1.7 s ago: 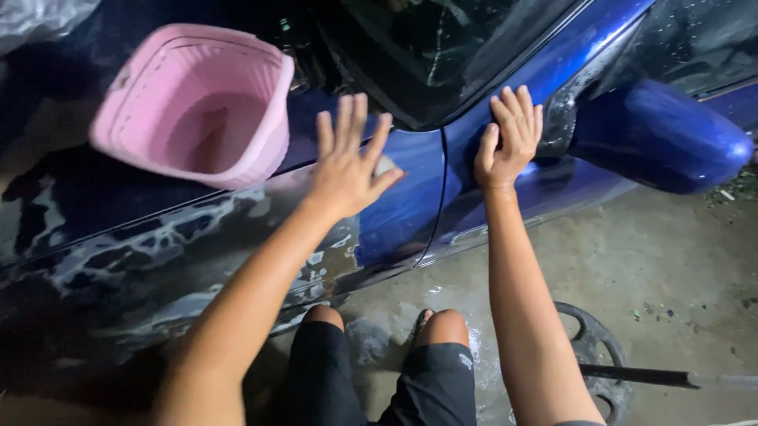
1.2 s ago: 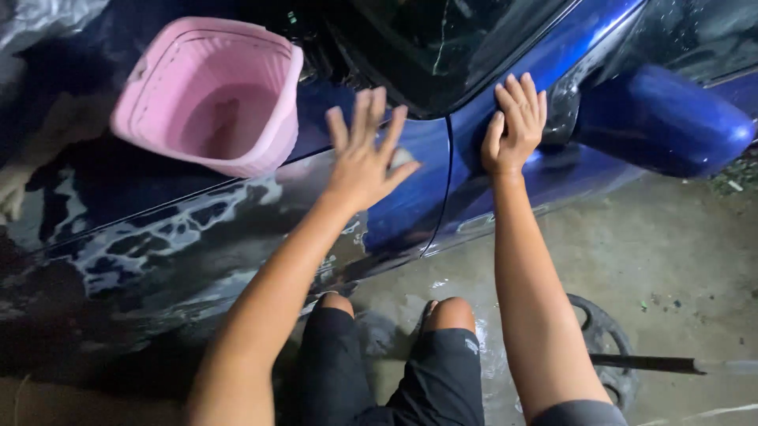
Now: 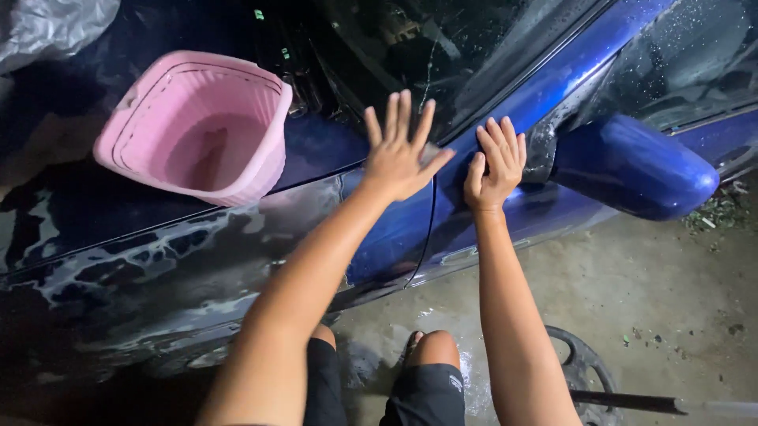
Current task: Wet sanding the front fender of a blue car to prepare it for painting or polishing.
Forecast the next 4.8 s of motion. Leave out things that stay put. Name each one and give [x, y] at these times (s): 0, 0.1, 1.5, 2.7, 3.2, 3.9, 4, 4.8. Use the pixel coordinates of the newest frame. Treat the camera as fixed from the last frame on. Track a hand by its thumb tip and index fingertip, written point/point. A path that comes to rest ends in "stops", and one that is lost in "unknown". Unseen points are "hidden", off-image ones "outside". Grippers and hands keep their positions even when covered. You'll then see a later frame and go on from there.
folded pinkish sandpaper: [430, 155] [436, 148] [367, 214] [397, 186] [360, 223] [354, 236] [353, 237] [388, 217]
left hand: [448, 159]/[431, 106] [459, 147]/[436, 97] [385, 220]/[381, 169] [417, 183]/[413, 139] [377, 225]/[378, 187] [383, 225]/[379, 191] [368, 231]/[363, 197] [400, 220]/[402, 184]

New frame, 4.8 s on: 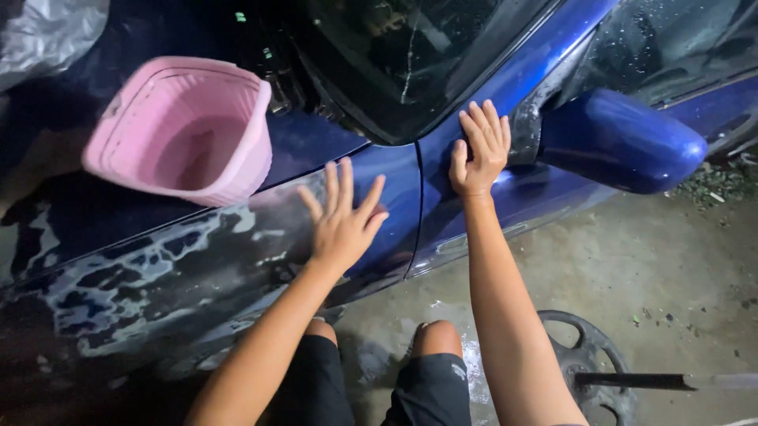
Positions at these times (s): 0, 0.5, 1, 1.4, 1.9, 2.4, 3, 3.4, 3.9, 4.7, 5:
folded pinkish sandpaper: [374, 213] [355, 236] [345, 218] hidden hidden hidden hidden hidden hidden hidden hidden
left hand: [387, 215]/[385, 180] [372, 230]/[359, 178] [362, 223]/[346, 181] [426, 179]/[433, 147] [352, 213]/[357, 186] [379, 210]/[381, 183] [404, 209]/[414, 182] [401, 199]/[408, 170] [344, 213]/[341, 182] [412, 176]/[415, 145] [386, 180]/[383, 146]

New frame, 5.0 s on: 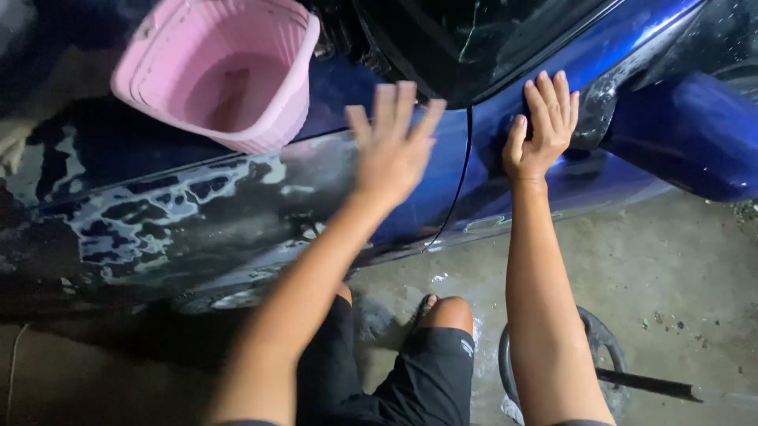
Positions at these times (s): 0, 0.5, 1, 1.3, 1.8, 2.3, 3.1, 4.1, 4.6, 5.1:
folded pinkish sandpaper: hidden hidden hidden hidden hidden hidden hidden hidden [413, 180] [372, 183]
left hand: [431, 136]/[437, 96] [482, 99]/[491, 59] [462, 103]/[473, 62] [415, 113]/[420, 73] [473, 101]/[481, 62] [477, 87]/[478, 47] [449, 151]/[459, 117] [398, 219]/[408, 184] [420, 186]/[429, 144] [403, 209]/[415, 174]

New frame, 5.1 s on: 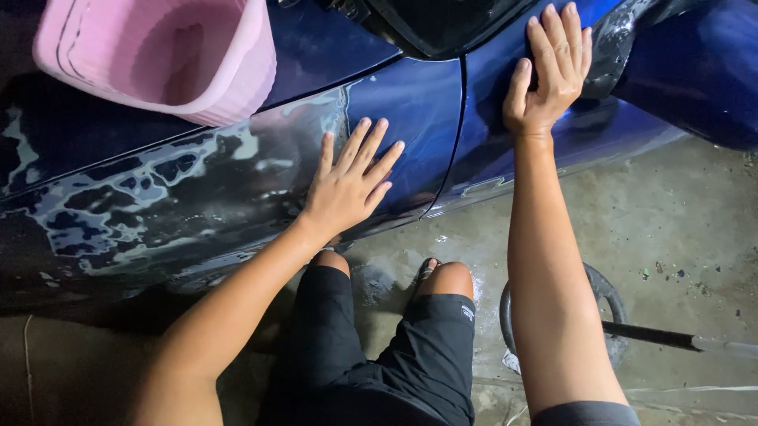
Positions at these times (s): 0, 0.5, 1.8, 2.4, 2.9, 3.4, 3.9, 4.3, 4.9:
folded pinkish sandpaper: [355, 156] [310, 162] hidden hidden hidden hidden hidden hidden hidden
left hand: [392, 181]/[403, 142] [350, 174]/[353, 132] [409, 127]/[415, 85] [433, 108]/[442, 61] [492, 81]/[507, 30] [469, 92]/[477, 41] [396, 122]/[395, 74] [484, 97]/[498, 45] [480, 78]/[476, 22]

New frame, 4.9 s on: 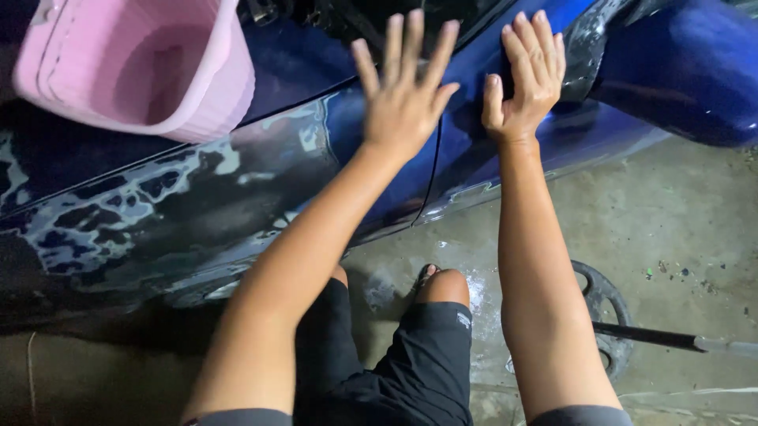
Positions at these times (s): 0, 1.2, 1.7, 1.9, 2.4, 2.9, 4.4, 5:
folded pinkish sandpaper: hidden hidden hidden hidden [272, 181] [265, 181] [359, 194] [420, 98]
left hand: [454, 85]/[445, 31] [480, 86]/[483, 34] [382, 122]/[373, 76] [479, 82]/[479, 36] [278, 179]/[281, 143] [270, 184]/[270, 147] [344, 201]/[337, 188] [295, 109]/[307, 80]
right hand: [492, 75]/[503, 29] [495, 76]/[502, 28] [494, 74]/[504, 31] [497, 74]/[502, 41] [449, 104]/[459, 85] [366, 161]/[390, 121] [353, 222]/[345, 199] [410, 140]/[410, 110]

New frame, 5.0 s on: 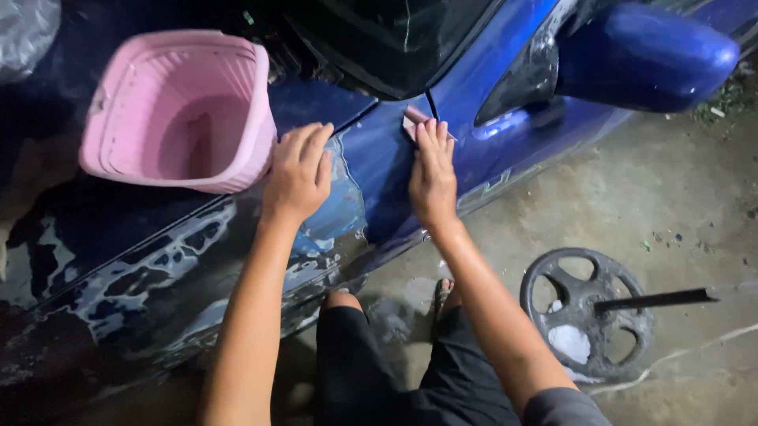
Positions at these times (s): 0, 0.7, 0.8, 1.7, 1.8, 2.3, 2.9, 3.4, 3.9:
folded pinkish sandpaper: [419, 124] [388, 148] [413, 111] [393, 110] [361, 162] [337, 209] [397, 133] [415, 121] [423, 118]
left hand: [325, 150]/[332, 125] [312, 153]/[315, 116] [315, 153]/[316, 115] [303, 162]/[303, 113] [304, 161]/[303, 112] [309, 157]/[305, 112] [319, 154]/[318, 116] stops
right hand: [417, 160]/[413, 136] [400, 172]/[388, 155] [417, 146]/[412, 121] [397, 149]/[388, 125] [371, 189]/[362, 166] [360, 218]/[343, 197] [402, 160]/[393, 138] [412, 153]/[406, 132] [422, 153]/[418, 130]

